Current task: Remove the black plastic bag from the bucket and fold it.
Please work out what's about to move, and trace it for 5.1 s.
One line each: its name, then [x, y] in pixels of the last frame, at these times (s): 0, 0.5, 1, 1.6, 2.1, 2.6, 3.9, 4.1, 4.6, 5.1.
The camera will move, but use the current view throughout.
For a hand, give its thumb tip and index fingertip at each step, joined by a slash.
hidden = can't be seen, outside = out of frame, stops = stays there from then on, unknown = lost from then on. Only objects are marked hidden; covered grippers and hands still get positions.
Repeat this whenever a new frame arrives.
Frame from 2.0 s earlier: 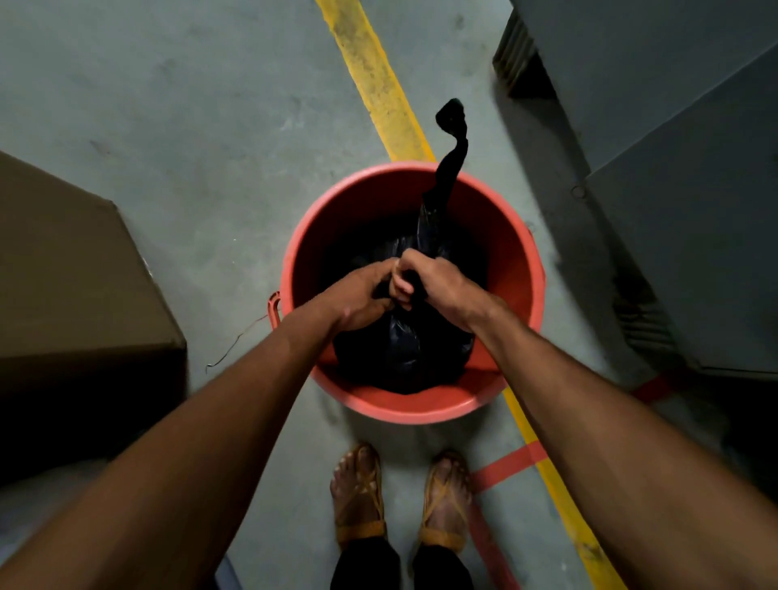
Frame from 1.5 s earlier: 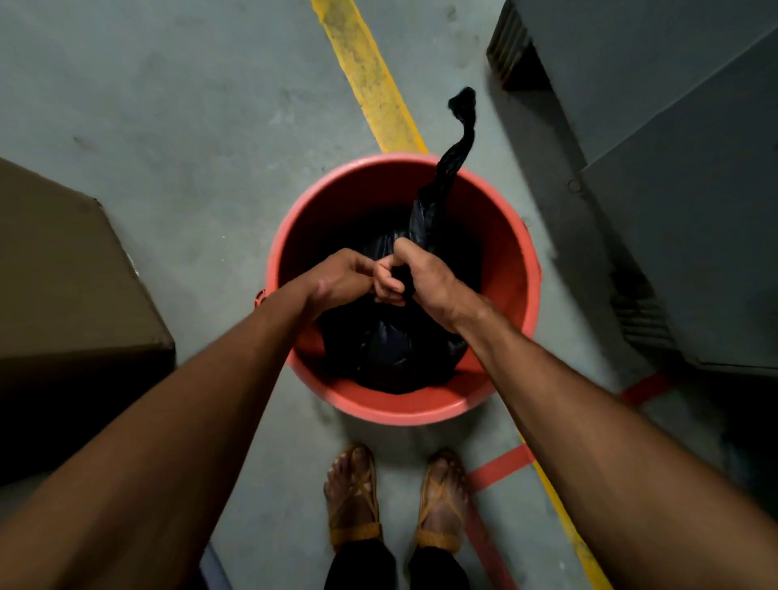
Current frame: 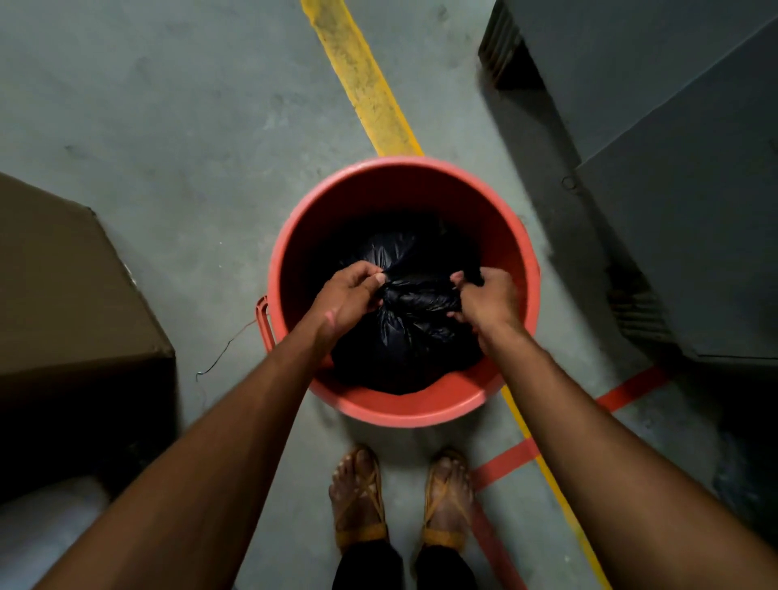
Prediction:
filled black plastic bag: [401, 304] [401, 306] [397, 307] [399, 301] [396, 299] [393, 299] [399, 312] [395, 312] [397, 322] [402, 320]
red plastic bucket: [404, 292] [404, 292] [404, 292] [404, 292] [404, 292] [405, 294] [409, 318] [409, 313] [416, 323] [420, 318]
left hand: [380, 279]/[384, 285] [385, 297]/[369, 274] [385, 294]/[392, 297] [388, 312]/[394, 314] [335, 306]/[337, 255] [280, 309]/[289, 297] [286, 305]/[272, 300] [284, 307]/[271, 300] [278, 308]/[270, 290] [289, 312]/[273, 287]
right hand: [460, 279]/[452, 277] [422, 289]/[408, 281] [396, 336]/[397, 298] [384, 340]/[391, 291] [396, 305]/[389, 289] [403, 297]/[392, 282] [407, 311]/[393, 297] [399, 311]/[390, 302] [365, 321]/[357, 315] [390, 284]/[387, 274]

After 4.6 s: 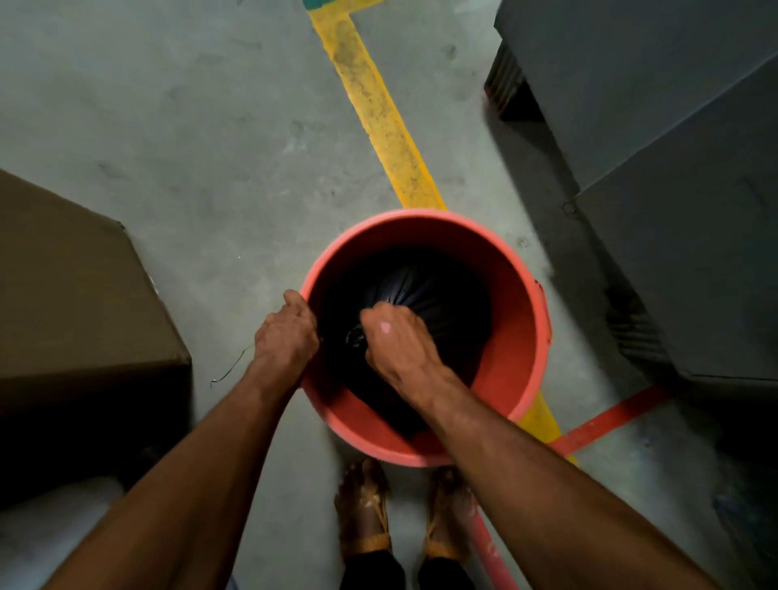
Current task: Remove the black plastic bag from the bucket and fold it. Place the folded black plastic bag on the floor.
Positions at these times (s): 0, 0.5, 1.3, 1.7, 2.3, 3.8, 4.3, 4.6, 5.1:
filled black plastic bag: [407, 335] [413, 332] hidden hidden hidden outside outside outside hidden
red plastic bucket: [423, 337] [427, 332] [478, 477] hidden hidden hidden hidden hidden hidden
right hand: [378, 333]/[370, 327] [403, 300]/[401, 291] unknown

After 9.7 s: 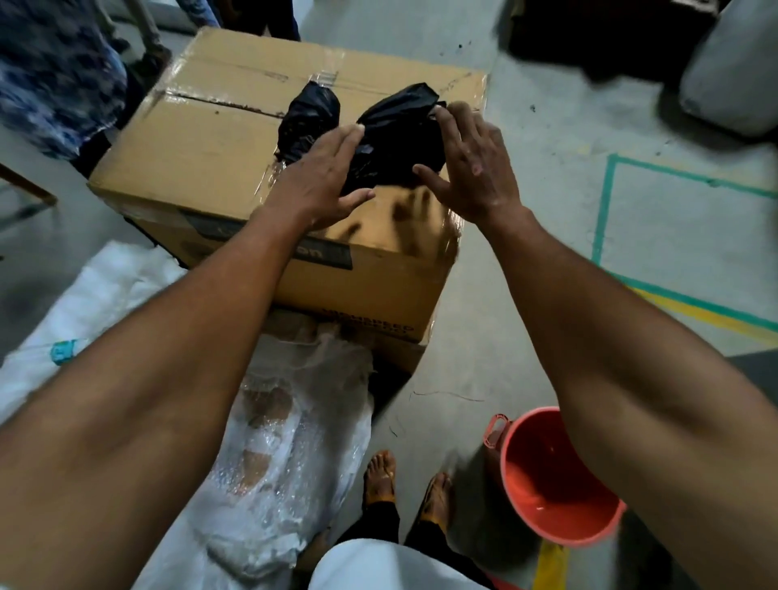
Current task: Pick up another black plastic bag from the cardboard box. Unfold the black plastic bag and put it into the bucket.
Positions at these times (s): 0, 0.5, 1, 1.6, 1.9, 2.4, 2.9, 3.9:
empty black plastic bag: [396, 136] [390, 142] [378, 152] [387, 181] [399, 173] [409, 110] [620, 2] outside
rolled bundle of black plastic bags: [308, 119] [308, 119] [315, 115] [360, 104] [374, 85] [421, 1] outside hidden
left hand: [372, 192]/[356, 125] [374, 171]/[358, 147] [332, 150]/[289, 108] [339, 142]/[339, 84] [368, 130]/[344, 59] [419, 44]/[402, 54] outside unknown
right hand: [419, 163]/[443, 107] [394, 189]/[393, 133] [379, 183]/[387, 134] [343, 101]/[361, 101] [364, 96]/[368, 96] [414, 57]/[404, 44] outside unknown

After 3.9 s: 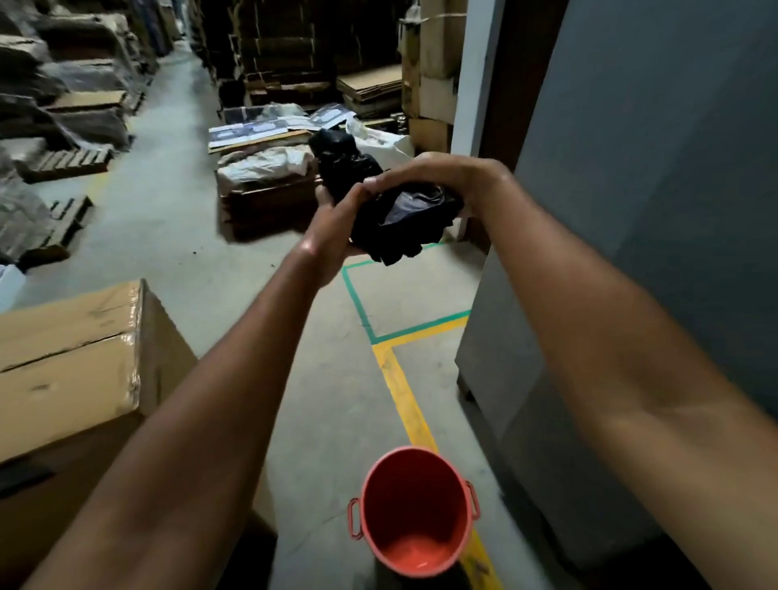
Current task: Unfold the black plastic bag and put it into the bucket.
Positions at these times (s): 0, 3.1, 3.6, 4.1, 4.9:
empty black plastic bag: [411, 219] hidden hidden hidden [411, 286]
rolled bundle of black plastic bags: [343, 168] hidden hidden hidden [327, 442]

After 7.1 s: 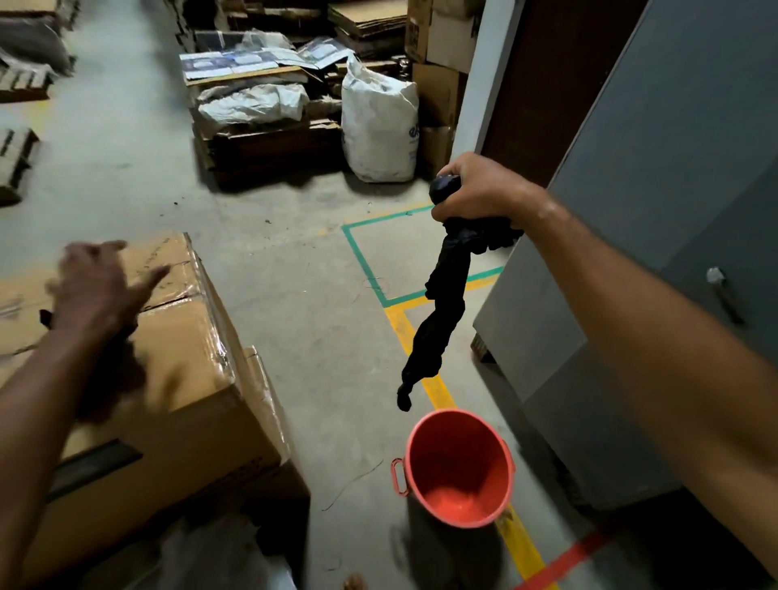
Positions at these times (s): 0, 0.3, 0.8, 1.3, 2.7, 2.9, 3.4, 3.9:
empty black plastic bag: [445, 292] [435, 297] [488, 283] [545, 288] [606, 295] [609, 288] [596, 294] [563, 350]
left hand: [174, 267]/[135, 246] [424, 249]/[406, 201] [513, 200]/[505, 188] [529, 238]/[521, 235] [533, 217]/[532, 225] [510, 213]/[509, 219] [489, 255]/[504, 251] [553, 274]/[555, 277]
right hand: [441, 214]/[440, 205] [428, 215]/[426, 203] [530, 220]/[511, 204] [612, 240]/[596, 219] [676, 253]/[666, 250] [700, 249]/[687, 250] [686, 268]/[692, 254] [574, 282]/[565, 288]

